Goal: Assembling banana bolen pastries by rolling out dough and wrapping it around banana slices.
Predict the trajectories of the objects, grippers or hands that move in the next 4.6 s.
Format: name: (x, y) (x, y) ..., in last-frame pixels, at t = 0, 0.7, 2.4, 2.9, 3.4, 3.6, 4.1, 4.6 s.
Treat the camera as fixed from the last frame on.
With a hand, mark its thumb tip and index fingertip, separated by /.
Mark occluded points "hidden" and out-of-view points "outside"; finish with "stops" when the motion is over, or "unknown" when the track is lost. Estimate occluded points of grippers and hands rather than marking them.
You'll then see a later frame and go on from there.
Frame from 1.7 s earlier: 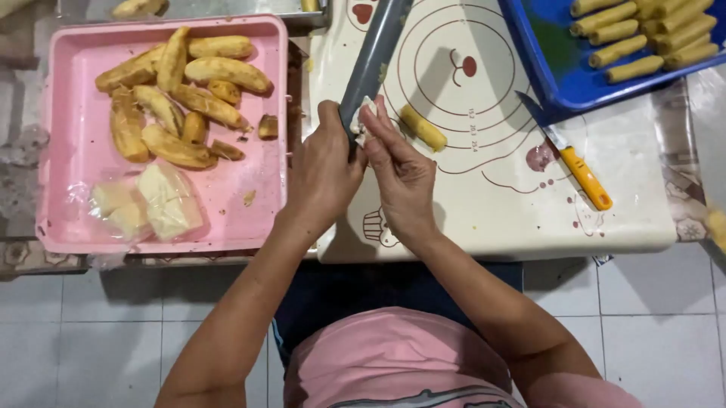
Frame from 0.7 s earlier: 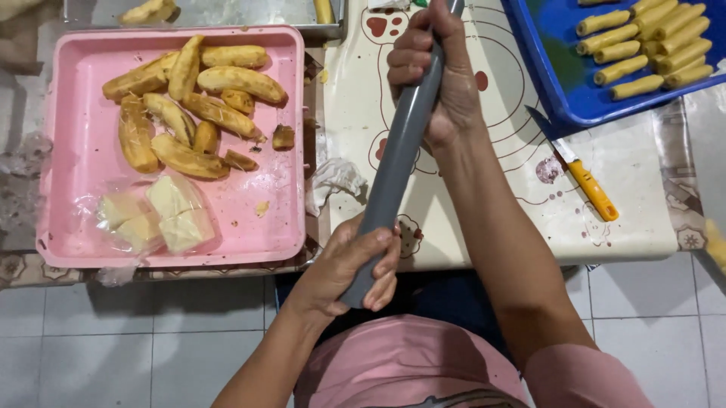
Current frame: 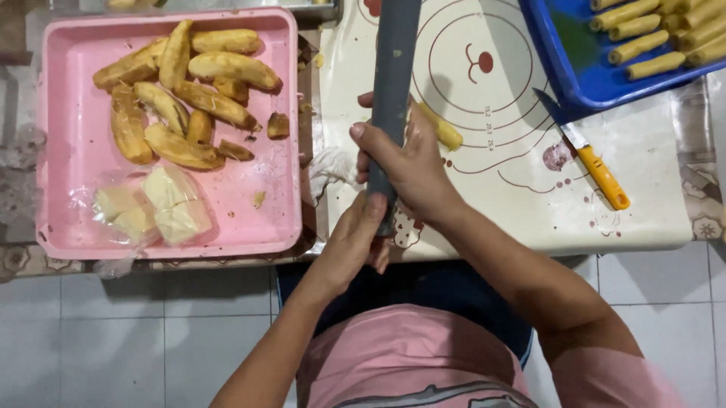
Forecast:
gray pipe rolling pin: (395, 74) (268, 114) (186, 289) (231, 240) (216, 248) (204, 260) (179, 264) (198, 262)
yellow-stained crumpled tissue: hidden hidden (327, 86) (327, 86) (321, 84) (304, 88) (327, 35) hidden
yellow dough roll: (440, 127) (440, 127) (428, 119) (457, 89) (462, 96) stops
left hand: (377, 195)/(391, 210) (249, 40)/(272, 41) (159, 251)/(149, 197) (171, 210)/(178, 190) (165, 211)/(181, 197) (144, 233)/(166, 213) (126, 237)/(149, 219) (139, 227)/(159, 218)
right hand: (352, 126)/(358, 103) (355, 214)/(360, 186) (432, 121)/(442, 92) (449, 106)/(463, 74) (319, 117)/(314, 102) (317, 108)/(303, 93) (347, 80)/(328, 62) (432, 49)/(422, 40)

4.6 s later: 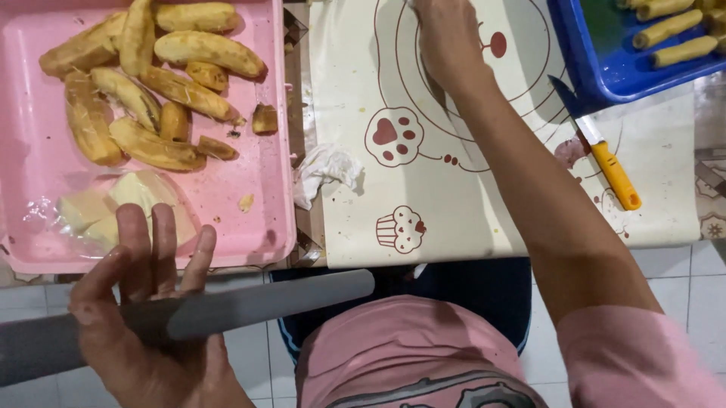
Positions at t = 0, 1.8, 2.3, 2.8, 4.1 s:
gray pipe rolling pin: (176, 317) (228, 309) (217, 335) (282, 287) (206, 324)
yellow-stained crumpled tissue: hidden hidden (308, 73) (332, 86) (332, 86)
orange-handled knife: (598, 145) (598, 145) (598, 145) (597, 147) (417, 159)
left hand: (94, 296)/(123, 262) (206, 276)/(184, 226) (126, 288)/(123, 272) (238, 259)/(251, 215) (160, 300)/(179, 255)
right hand: (439, 24)/(429, 14) (511, 236)/(517, 211) (325, 109)/(310, 70) (613, 164)/(622, 135) (444, 193)/(412, 151)

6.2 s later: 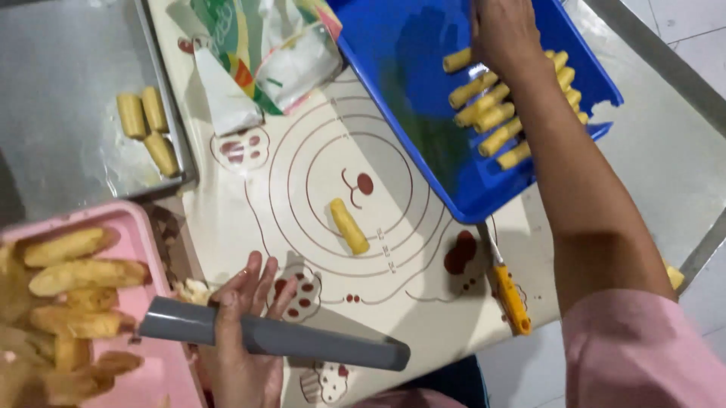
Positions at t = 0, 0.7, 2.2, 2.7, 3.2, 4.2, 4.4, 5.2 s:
gray pipe rolling pin: (276, 337) (302, 306) (322, 273) (323, 277) (318, 267) stops
orange-handled knife: (500, 269) (500, 269) (500, 269) (500, 269) (500, 269) (102, 209) (91, 227) hidden
yellow dough roll: (462, 59) outside (383, 212) stops
yellow dough roll: (473, 90) (473, 90) (473, 90) (432, 45) (332, 293) (281, 357) (270, 352) (336, 323)
left hand: (226, 294)/(249, 275) (251, 249)/(267, 238) (374, 289)/(361, 270) (367, 302)/(358, 278) (314, 341)/(318, 322) outside outside (320, 397)/(305, 372)
right hand: (479, 1)/(483, 5) (452, 6)/outside unknown

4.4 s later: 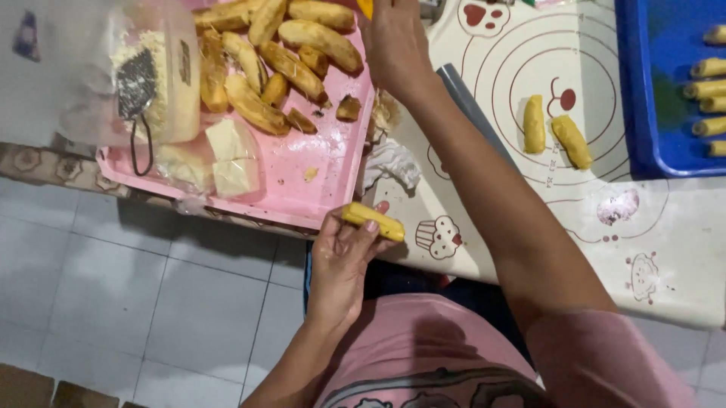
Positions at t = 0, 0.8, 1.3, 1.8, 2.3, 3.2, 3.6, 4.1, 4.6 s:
yellow dough roll: (373, 221) (467, 225) (471, 225) (469, 228) (471, 232) (464, 223) stops
left hand: (374, 225)/(365, 210) (481, 231)/(471, 208) (488, 238)/(472, 205) (483, 230)/(465, 211) (486, 232)/(470, 217) (479, 221)/(467, 205) (473, 229)/(461, 207) (473, 224)/(460, 203) (471, 223)/(458, 201)
right hand: (363, 15)/outside (480, 234)/(485, 212) (486, 225)/(488, 205) (488, 215)/(483, 205) (486, 218)/(485, 205) (485, 223)/(481, 211) (482, 231)/(482, 212) (480, 235)/(480, 218) (481, 241)/(480, 221)

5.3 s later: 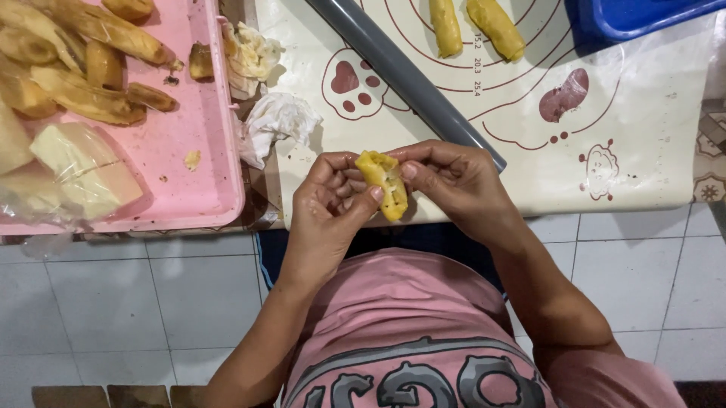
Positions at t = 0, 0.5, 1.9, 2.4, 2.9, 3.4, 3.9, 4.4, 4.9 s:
yellow dough roll: (383, 185) (382, 183) (380, 177) (375, 179) (380, 183) (389, 182) (391, 185) (397, 199) (392, 198)
left hand: (378, 189)/(363, 161) (379, 189)/(363, 162) (388, 191)/(364, 158) (378, 192)/(359, 161) (390, 212)/(364, 154) (394, 212)/(376, 161) (395, 204)/(373, 177) (392, 205)/(379, 180) (395, 195)/(375, 178)
right hand: (393, 176)/(387, 155) (394, 180)/(390, 160) (401, 194)/(397, 161) (399, 201)/(395, 160) (400, 207)/(396, 169) (390, 190)/(399, 147) (394, 190)/(400, 157) (403, 177)/(402, 157) (393, 192)/(390, 171)

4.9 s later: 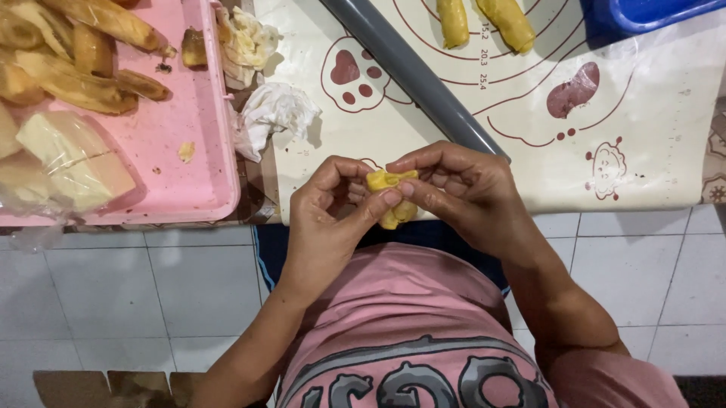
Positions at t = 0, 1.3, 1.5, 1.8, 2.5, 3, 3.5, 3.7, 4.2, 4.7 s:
yellow dough roll: (392, 196) (396, 177) (397, 184) (400, 186) (406, 175) (402, 181) (403, 179) (405, 179) (406, 174) (405, 181)
left hand: (396, 193)/(375, 174) (390, 189)/(376, 171) (393, 182)/(382, 173) (379, 176)/(387, 178) (390, 193)/(375, 178) (381, 178)/(380, 175) (390, 207)/(379, 181) (387, 203)/(384, 182) (400, 200)/(386, 183) (371, 170)/(377, 169)
right hand: (394, 190)/(391, 168) (402, 190)/(402, 161) (399, 188)/(401, 167) (411, 176)/(412, 160) (422, 165)/(421, 151) (417, 168)/(412, 153) (420, 165)/(417, 151) (422, 165)/(418, 151) (396, 195)/(422, 143) (396, 203)/(413, 147)

